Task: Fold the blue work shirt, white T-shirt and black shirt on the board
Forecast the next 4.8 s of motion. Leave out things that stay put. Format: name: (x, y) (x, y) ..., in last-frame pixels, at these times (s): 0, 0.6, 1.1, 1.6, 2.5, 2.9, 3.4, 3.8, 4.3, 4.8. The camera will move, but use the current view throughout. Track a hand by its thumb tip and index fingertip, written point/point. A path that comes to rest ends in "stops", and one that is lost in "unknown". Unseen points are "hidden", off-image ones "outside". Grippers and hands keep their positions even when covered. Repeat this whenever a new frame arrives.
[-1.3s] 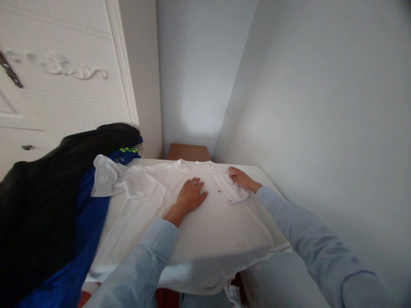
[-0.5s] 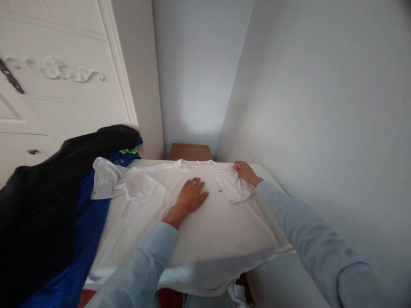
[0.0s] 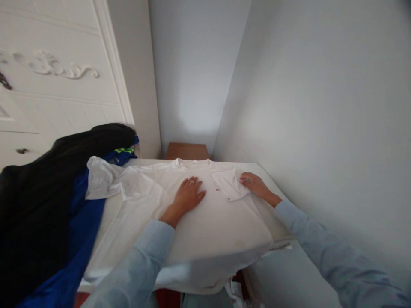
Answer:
right hand: (241, 180)/(239, 179) (247, 175)/(245, 178) (237, 170)/(236, 172) (238, 167)/(236, 167) (233, 182)/(229, 175) (237, 187)/(233, 177) (246, 189)/(240, 182) (245, 187)/(239, 181) (232, 197)/(225, 191) (240, 176)/(238, 176)

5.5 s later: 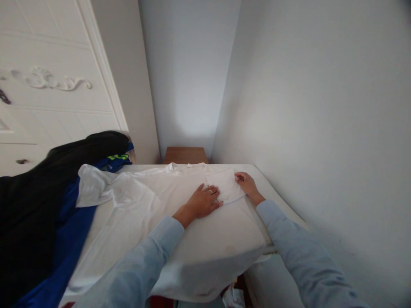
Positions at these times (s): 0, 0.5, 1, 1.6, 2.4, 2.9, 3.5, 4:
white T-shirt: (181, 225) (181, 225) (183, 225) (186, 225) (185, 226) (185, 226) (185, 226) (192, 226)
left hand: (221, 204)/(222, 194) (222, 204)/(223, 198) (222, 205)/(223, 201) (222, 206)/(223, 202) (222, 204)/(221, 200) (222, 203)/(221, 200) (222, 203)/(221, 200) (221, 204)/(217, 205)
right hand: (237, 179)/(233, 176) (238, 179)/(234, 175) (236, 175)/(237, 176) (238, 174)/(237, 176) (232, 173)/(237, 173) (237, 189)/(236, 173) (238, 186)/(236, 177) (238, 181)/(237, 179)

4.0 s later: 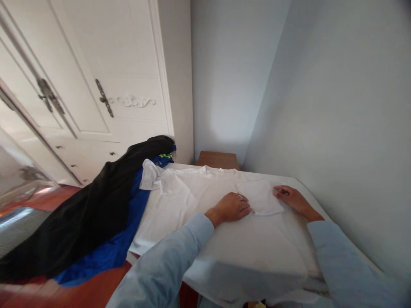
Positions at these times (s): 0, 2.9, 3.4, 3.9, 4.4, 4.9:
white T-shirt: (220, 228) (219, 219) (220, 219) (217, 220) (212, 221) (210, 219)
left hand: (252, 212)/(248, 212) (173, 157)/(174, 157) (175, 181)/(178, 177) (164, 192)/(165, 186) (161, 191)/(165, 187) (159, 191)/(166, 187)

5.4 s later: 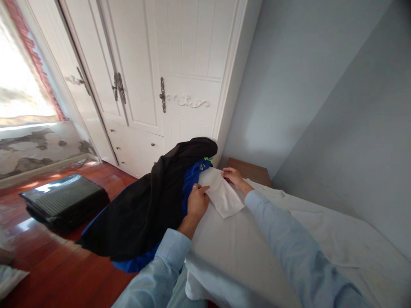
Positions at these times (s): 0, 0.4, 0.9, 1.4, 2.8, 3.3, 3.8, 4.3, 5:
white T-shirt: (256, 240) (256, 240) (256, 240) (257, 241) (258, 243) (259, 246) (260, 251) (259, 252) (260, 255)
left hand: (203, 194)/(209, 188) (208, 193)/(211, 195) (206, 197)/(212, 191) (211, 198)/(215, 198) (212, 199)/(214, 200) stops
right hand: (221, 174)/(222, 170) (221, 177)/(222, 171) (221, 173)/(220, 169) (221, 181)/(225, 180) (233, 182)/(233, 180) (241, 202)/(232, 196) (245, 202)/(237, 187) (250, 190)/(247, 191) (228, 208)/(230, 212)

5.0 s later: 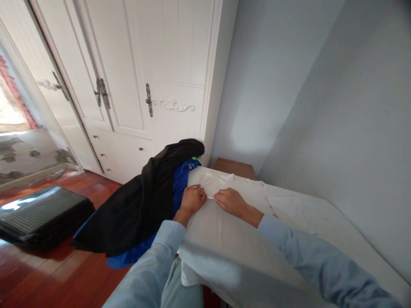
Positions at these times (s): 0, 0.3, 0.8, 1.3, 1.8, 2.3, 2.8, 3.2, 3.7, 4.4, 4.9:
left hand: (204, 193)/(204, 193) (205, 191)/(205, 188) (206, 195)/(207, 191) (207, 195)/(206, 189) (209, 196)/(206, 187) (207, 198)/(203, 188) (208, 197)/(204, 188) (208, 197)/(203, 188) (211, 199)/(204, 188) (215, 206)/(213, 198) (213, 200)/(213, 198)
right hand: (216, 200)/(217, 203) (217, 205)/(217, 210) (202, 181)/(202, 173) (202, 179)/(205, 172) (202, 177)/(205, 171) (202, 178)/(205, 171) (207, 174)/(208, 170) (221, 177)/(221, 172) (253, 190)/(253, 182) (225, 201)/(221, 200) (224, 196)/(224, 198)

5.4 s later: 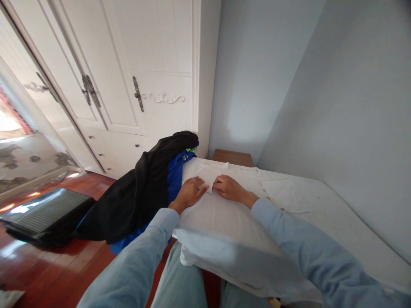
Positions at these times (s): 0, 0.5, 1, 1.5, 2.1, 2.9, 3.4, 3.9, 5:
left hand: (207, 187)/(206, 183) (205, 183)/(204, 184) (206, 187)/(204, 182) (208, 194)/(204, 182) (209, 194)/(204, 182) (208, 195)/(204, 182) (208, 194)/(204, 182) (208, 194)/(204, 182) (217, 197)/(216, 186)
right hand: (218, 188)/(213, 190) (218, 190)/(218, 192) (222, 188)/(213, 189) (224, 189)/(216, 191) (221, 177)/(211, 175) (217, 169)/(211, 167) (216, 169)/(209, 167) (222, 179)/(217, 174) (304, 217)/(301, 219)

